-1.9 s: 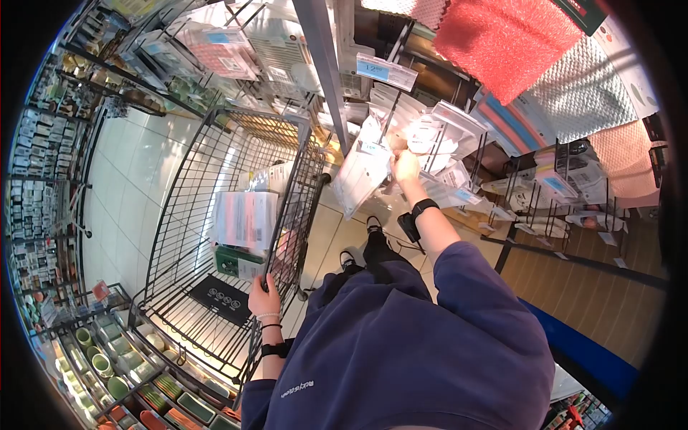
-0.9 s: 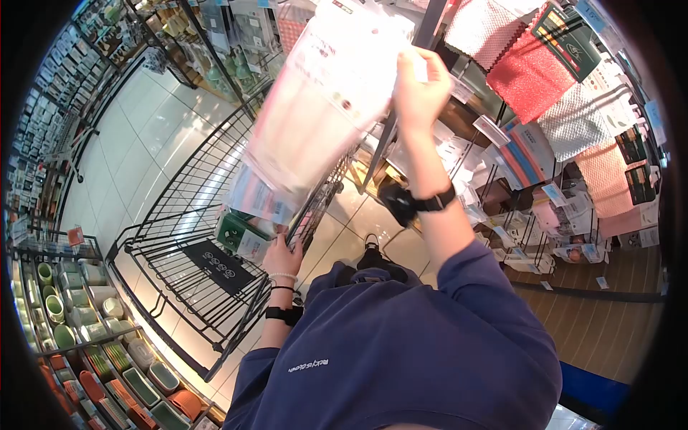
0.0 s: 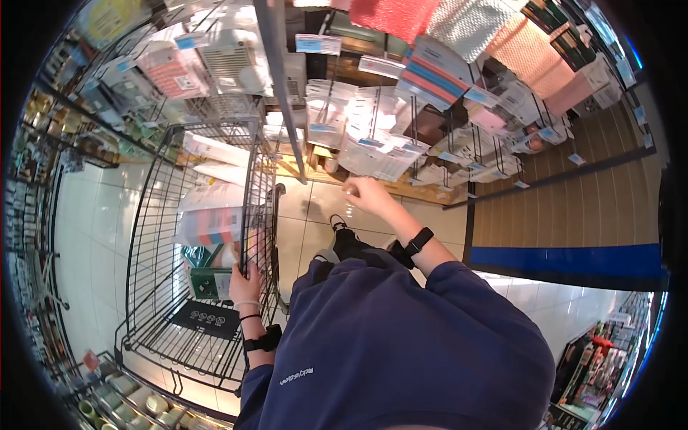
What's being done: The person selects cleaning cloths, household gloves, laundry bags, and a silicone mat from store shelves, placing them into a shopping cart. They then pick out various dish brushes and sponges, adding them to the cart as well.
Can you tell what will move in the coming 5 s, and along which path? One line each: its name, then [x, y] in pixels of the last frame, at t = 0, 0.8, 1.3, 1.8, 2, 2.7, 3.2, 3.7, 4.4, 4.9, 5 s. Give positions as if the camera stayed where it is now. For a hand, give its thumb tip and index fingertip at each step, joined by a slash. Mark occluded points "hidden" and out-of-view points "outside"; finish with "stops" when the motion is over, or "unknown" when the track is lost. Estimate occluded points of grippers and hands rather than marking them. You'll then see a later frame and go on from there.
black wire shopping cart: [204, 253] [220, 207] [206, 205] [218, 210] [218, 210] [228, 186] [224, 196] [217, 249] stops
flat white cloth packet: hidden [403, 160] [393, 187] [306, 217] [172, 231] [195, 218] stops
red cloth pack with dark green label: [392, 15] [392, 15] [392, 15] [392, 15] [392, 15] outside outside [304, 117] [201, 219] [216, 241] [211, 240]
pale blue-grey textured cloth pack: [473, 21] [473, 21] [473, 21] [473, 21] [473, 21] [473, 21] [473, 21] [473, 21] [473, 21] outside outside
left hand: [254, 265]/[240, 264] [245, 263]/[239, 268] [250, 257]/[222, 251] [299, 230]/[278, 198] [204, 234]/[187, 225] [256, 243]/[238, 246] [257, 246]/[244, 244] [280, 230]/[255, 190] [180, 244]/[180, 215] [204, 255]/[203, 244] [215, 252]/[213, 242]
right hand: [347, 197]/[349, 190] [417, 154]/[425, 147] [401, 184]/[405, 183] [373, 186]/[376, 174] [406, 109]/[426, 58] [415, 8]/outside [436, 8]/[456, 3] [371, 158]/[375, 111] [426, 106]/[443, 68] [452, 23]/[480, 22] [460, 22]/[473, 23]

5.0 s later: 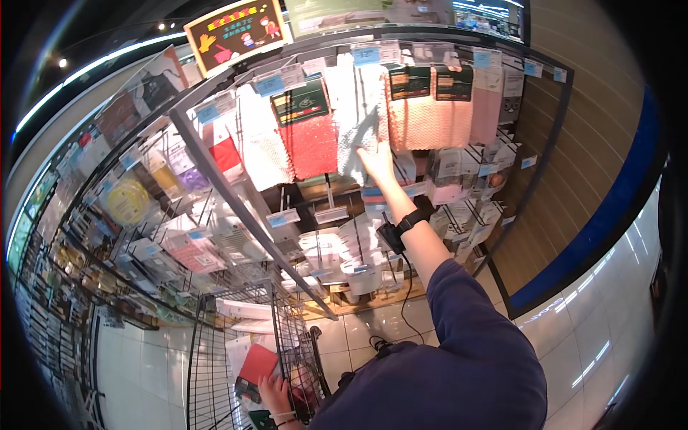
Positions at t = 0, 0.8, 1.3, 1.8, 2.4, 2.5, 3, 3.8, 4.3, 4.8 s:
black wire shopping cart: [249, 360] [249, 360] [249, 360] [255, 404] [256, 403] [257, 403] [255, 404] [239, 401] [240, 388] [237, 390]
pale blue-grey textured cloth pack: [360, 120] [304, 313] [247, 389] [261, 410] [253, 409] stops
left hand: [261, 381]/[259, 375] [300, 363]/[305, 349] [270, 397]/[254, 392] [290, 406]/[276, 403] [306, 401]/[281, 398] [306, 401]/[282, 398] [304, 402]/[282, 398] [287, 404]/[284, 403] [279, 409]/[276, 409] [270, 419]/[267, 420]
right hand: [361, 150]/[370, 142] [337, 319]/[328, 298] [319, 372]/[316, 358] [326, 366]/[339, 360] [334, 387]/[347, 368] [343, 382]/[345, 372] [346, 387]/[347, 377] [357, 381]/[349, 368] [359, 367]/[352, 354] [366, 366]/[359, 353]

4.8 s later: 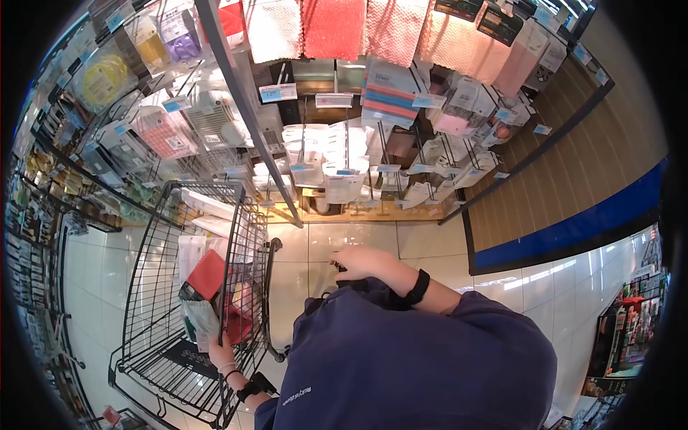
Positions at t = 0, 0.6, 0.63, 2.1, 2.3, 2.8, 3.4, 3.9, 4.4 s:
brown cloth pack with dark label: hidden hidden hidden [420, 115] [412, 120] [411, 131] [412, 143] [411, 156] [416, 195]
left hand: [224, 332]/[220, 334] [204, 336]/[206, 344] [203, 337]/[205, 344] [366, 319]/[347, 321] [373, 332]/[354, 336] [373, 318]/[356, 320] [376, 315]/[359, 315] [375, 316]/[359, 316] [375, 308]/[359, 308]
right hand: [339, 280]/[334, 263] [339, 277]/[334, 262] [341, 274]/[337, 260] [418, 131]/[423, 120] [412, 126]/[413, 113] [410, 137]/[412, 125] [419, 145]/[419, 134] [417, 140]/[416, 137] [428, 165]/[429, 163]

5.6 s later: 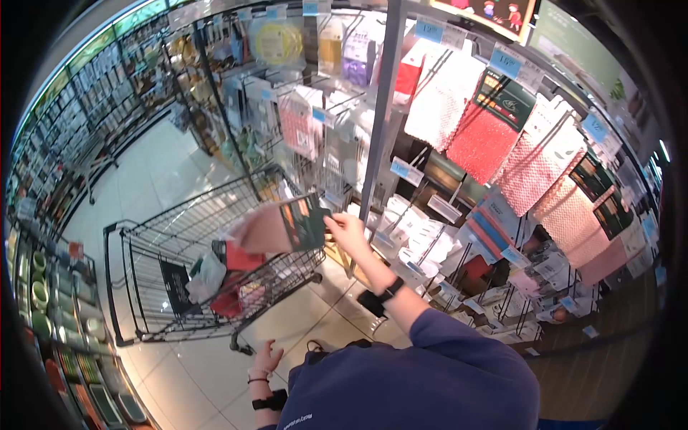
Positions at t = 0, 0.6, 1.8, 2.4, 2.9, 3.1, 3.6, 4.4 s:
black wire shopping cart: [215, 263] [216, 259] [226, 228] [195, 199] stops
brown cloth pack with dark label: [282, 227] [255, 212] stops
light pink cloth pack with white label: [443, 97] [443, 97] [432, 109] [451, 158] [252, 190] [232, 187] [203, 255] [203, 251]
left hand: [283, 351]/[272, 340] [221, 307]/[221, 304] [215, 267]/[213, 270] [242, 206]/[243, 205] [250, 205]/[268, 212] [223, 190]/[242, 193] [194, 231]/[188, 231] [202, 229]/[202, 225]
right hand: [327, 222]/[327, 227] [372, 209]/[366, 215] [427, 123]/[442, 111] [423, 184]/[457, 156] [251, 203]/[265, 183] [239, 208]/[248, 194] [371, 85]/[392, 88] [381, 79]/[407, 97]

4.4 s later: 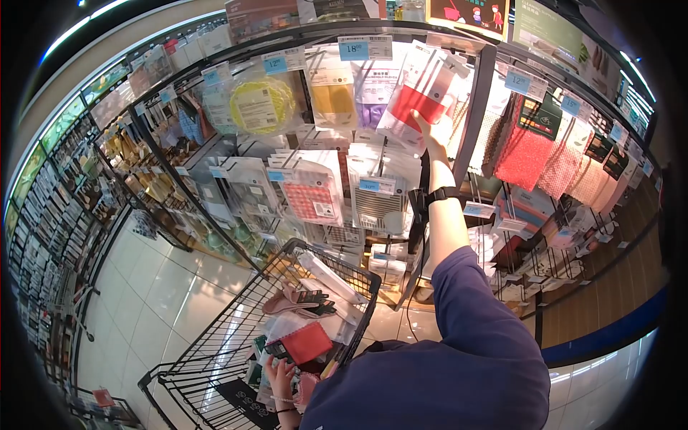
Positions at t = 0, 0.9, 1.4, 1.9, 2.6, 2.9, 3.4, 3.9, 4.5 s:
red rubber glove packs: [423, 99] [413, 102] [409, 139] [369, 212] [282, 350] [284, 355] stops
yellow rubber glove pack: [331, 95] [331, 95] [331, 95] [331, 95] [331, 95] [332, 91] [312, 98] [266, 222] [311, 328]
left hand: [281, 361]/[272, 355] [284, 361]/[278, 355] [295, 339]/[291, 328] [312, 334]/[298, 309] [272, 360]/[270, 358] [283, 365]/[277, 360] [283, 371]/[278, 365] [268, 325]/[272, 311] [265, 361]/[258, 355]
right hand: [418, 122]/[434, 129] [415, 106]/[419, 101] [443, 132]/[427, 122] [382, 228]/[382, 196] [351, 105]/[363, 85] [336, 91]/[349, 79] [316, 88]/[325, 90] [270, 183]/[273, 188] [389, 88]/[402, 75]

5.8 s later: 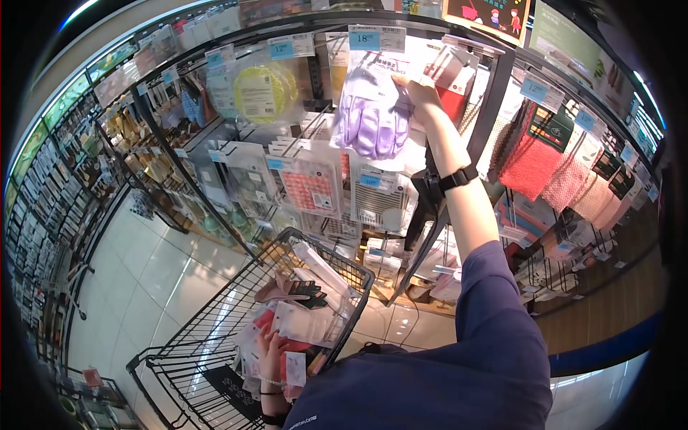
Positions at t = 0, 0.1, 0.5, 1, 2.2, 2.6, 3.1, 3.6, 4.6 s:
purple rubber glove packs: [374, 113] [365, 115] [347, 126] [267, 305] [310, 311] stops
clear packs with striped fabric: [382, 196] [382, 196] [382, 196] [382, 196] [378, 198] [378, 200] [369, 273] [291, 319] [272, 316]
left hand: [275, 334]/[268, 325] [276, 331]/[269, 321] [267, 315]/[264, 300] [245, 334]/[263, 320] [319, 364]/[309, 352] [321, 364]/[310, 353] [321, 354]/[304, 338] [295, 397]/[283, 388] [293, 400]/[290, 396]
right hand: [394, 76]/[395, 78] [394, 79]/[391, 81] [383, 80]/[378, 80] [287, 287]/[286, 281] [388, 202]/[407, 192] [389, 198]/[397, 196] [394, 256]/[394, 251] [311, 310]/[314, 292] [319, 330]/[322, 329]

